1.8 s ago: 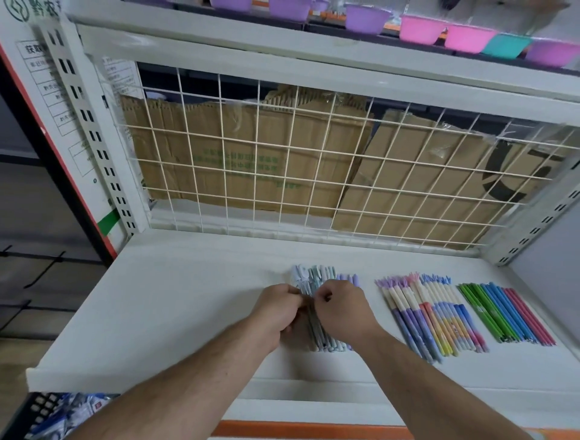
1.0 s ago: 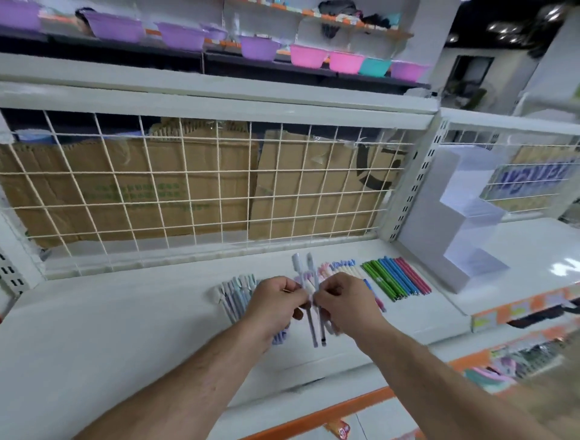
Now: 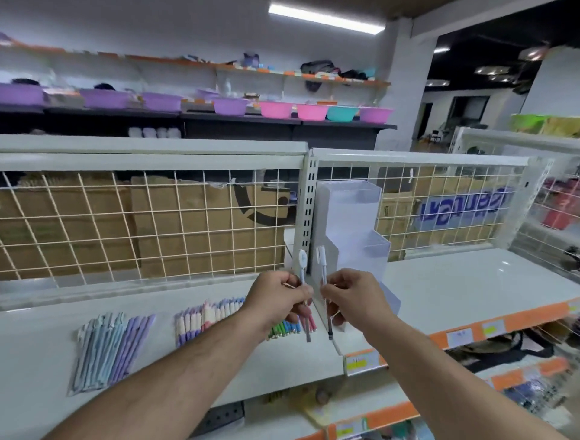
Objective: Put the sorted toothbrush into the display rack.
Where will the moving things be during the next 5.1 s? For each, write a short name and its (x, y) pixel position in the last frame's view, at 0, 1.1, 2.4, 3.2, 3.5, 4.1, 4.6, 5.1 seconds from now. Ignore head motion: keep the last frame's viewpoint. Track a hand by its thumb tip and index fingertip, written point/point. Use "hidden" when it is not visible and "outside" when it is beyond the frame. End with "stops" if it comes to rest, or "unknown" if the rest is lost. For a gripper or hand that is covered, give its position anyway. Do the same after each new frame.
pale blue toothbrush: (305, 296) (331, 168) (327, 172) stops
pale blue toothbrush with dark tip: (326, 293) (352, 174) (347, 157) (336, 159) (332, 170) stops
left hand: (309, 287)/(304, 291) (334, 164)/(333, 163) (326, 175)/(330, 177) (312, 187)/(313, 180) (311, 189)/(312, 175) (311, 188)/(311, 176) (315, 187)/(312, 177) (324, 205)/(315, 192)
right hand: (324, 288)/(326, 292) (351, 169)/(352, 173) (347, 154)/(347, 158) (336, 157)/(338, 159) (333, 167)/(335, 170) (332, 173)/(336, 176) (334, 178)/(336, 180) (337, 194)/(338, 181)

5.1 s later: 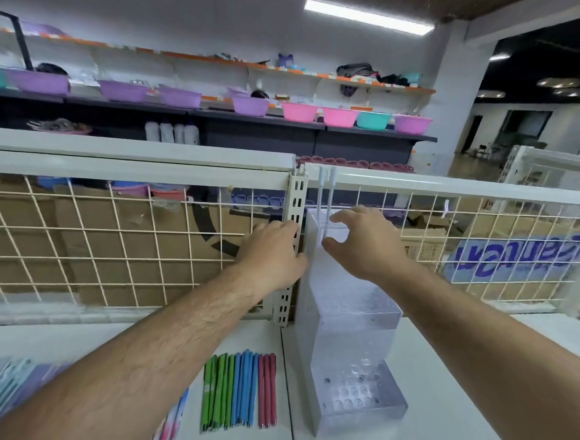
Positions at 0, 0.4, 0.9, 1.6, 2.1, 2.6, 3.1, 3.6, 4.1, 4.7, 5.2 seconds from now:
white toothbrush: hidden hidden hidden hidden hidden hidden outside outside (129, 402) (313, 328) (352, 248)
white toothbrush: hidden hidden hidden hidden hidden hidden hidden hidden (127, 404) (304, 328) (325, 258)
white toothbrush: hidden hidden hidden hidden hidden hidden outside outside (120, 396) (299, 325) (321, 256)
left hand: (303, 249)/(296, 226) (275, 316)/(269, 277) outside/(164, 395) outside outside outside outside outside (134, 386)/(138, 395) (307, 326)/(293, 326) (332, 253)/(327, 257)
right hand: (324, 234)/(331, 214) (298, 317)/(301, 279) outside/(212, 385) outside outside outside outside outside (143, 377)/(141, 396) (315, 315)/(317, 326) (349, 235)/(353, 244)

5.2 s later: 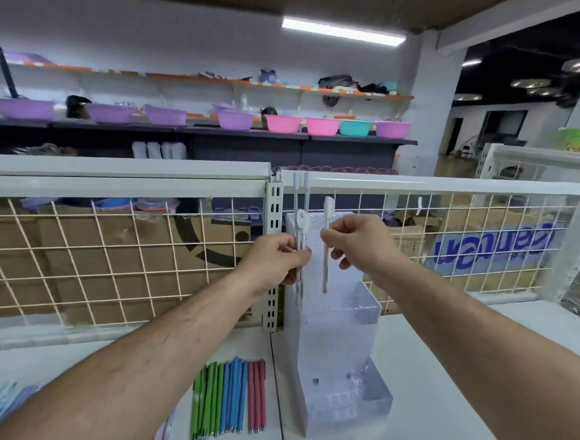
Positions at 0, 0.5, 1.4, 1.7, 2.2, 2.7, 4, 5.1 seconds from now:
white toothbrush: (326, 245) (325, 182) (313, 202) stops
white toothbrush: (303, 257) (291, 225) (293, 224) (294, 225) (321, 210) (333, 180) hidden (321, 204)
white toothbrush: (299, 255) (290, 223) (293, 221) (293, 221) (314, 209) (307, 215) (328, 207) (333, 198)
left hand: (309, 251)/(305, 256) (293, 217)/(293, 222) (298, 215)/(291, 227) (299, 216)/(293, 226) (317, 202)/(317, 211) (309, 209)/(311, 214) (328, 195)/(328, 211) (313, 230)/(319, 226)
right hand: (323, 233)/(327, 241) (329, 170)/(331, 175) (315, 195)/(319, 200) (317, 203)/(323, 208) (317, 212)/(322, 200) (333, 178)/(334, 181) (321, 213)/(328, 214) (330, 199)/(333, 201)

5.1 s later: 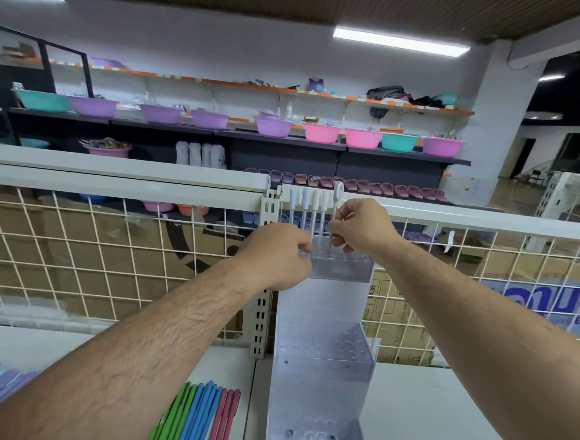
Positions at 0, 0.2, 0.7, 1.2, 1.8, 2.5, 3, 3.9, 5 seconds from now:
left hand: (303, 258)/(313, 253) (302, 258)/(313, 252) (303, 264)/(313, 249) (276, 315)/(286, 265) outside/(128, 399) outside outside outside outside
right hand: (333, 222)/(337, 225) (334, 233)/(338, 236) (329, 243)/(339, 237) (308, 313)/(318, 281) outside/(155, 399) outside outside outside outside

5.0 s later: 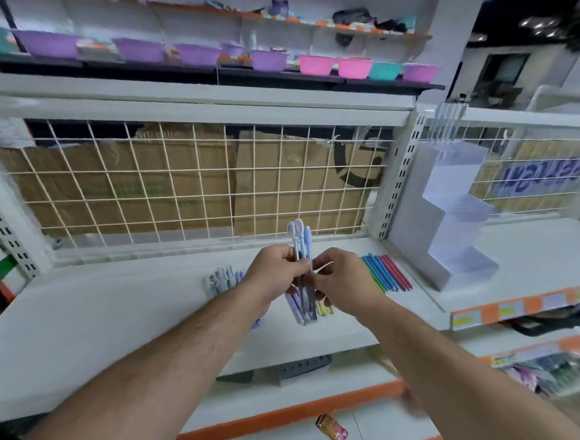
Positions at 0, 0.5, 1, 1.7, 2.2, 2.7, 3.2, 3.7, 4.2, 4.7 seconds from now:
blue toothbrush: (310, 272) (454, 274) (464, 216) (450, 145) (446, 110) (430, 134) (437, 136) stops
blue toothbrush: (304, 269) (451, 270) (461, 214) (438, 162) (432, 163) (433, 165) (435, 163) (457, 148) (461, 113) (443, 134)
light blue toothbrush: (297, 269) (451, 269) (462, 210) (438, 159) (434, 159) (434, 161) (437, 160) (447, 162) (443, 162) (442, 161)
left hand: (307, 264)/(308, 268) (456, 261)/(461, 267) (468, 206)/(471, 208) (446, 153)/(445, 156) (438, 156)/(441, 157) (439, 157)/(442, 158) (443, 157)/(443, 158) (451, 161)/(453, 160) (447, 160)/(451, 159) (446, 159)/(449, 159)
right hand: (306, 272)/(312, 271) (455, 280)/(468, 276) (471, 212)/(477, 216) (462, 144)/(463, 142) (459, 107)/(461, 108) (441, 128)/(446, 130) (448, 133)/(459, 142) (465, 134)/(467, 139) (472, 97)/(472, 102) (450, 124)/(453, 128)

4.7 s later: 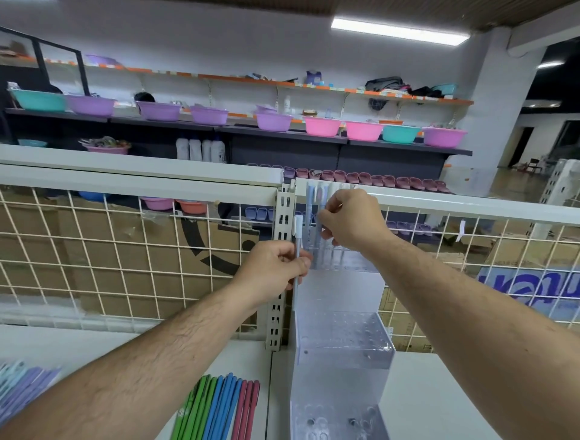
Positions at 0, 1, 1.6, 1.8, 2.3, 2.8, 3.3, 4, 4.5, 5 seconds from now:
light blue toothbrush: (296, 263) (349, 206) (332, 221) (332, 225) (329, 224) (329, 224) (329, 224) hidden hidden hidden
left hand: (304, 260)/(310, 261) (329, 291)/(328, 275) (309, 276)/(316, 263) (310, 275)/(316, 262) (309, 282)/(313, 261) (291, 324)/(294, 297) (192, 435)/(196, 380) outside outside outside
right hand: (324, 209)/(326, 216) (359, 181)/(361, 188) (330, 199)/(338, 208) (331, 211)/(338, 217) (344, 231)/(339, 238) (309, 311)/(318, 285) (223, 419)/(236, 369) outside/(15, 399) outside outside

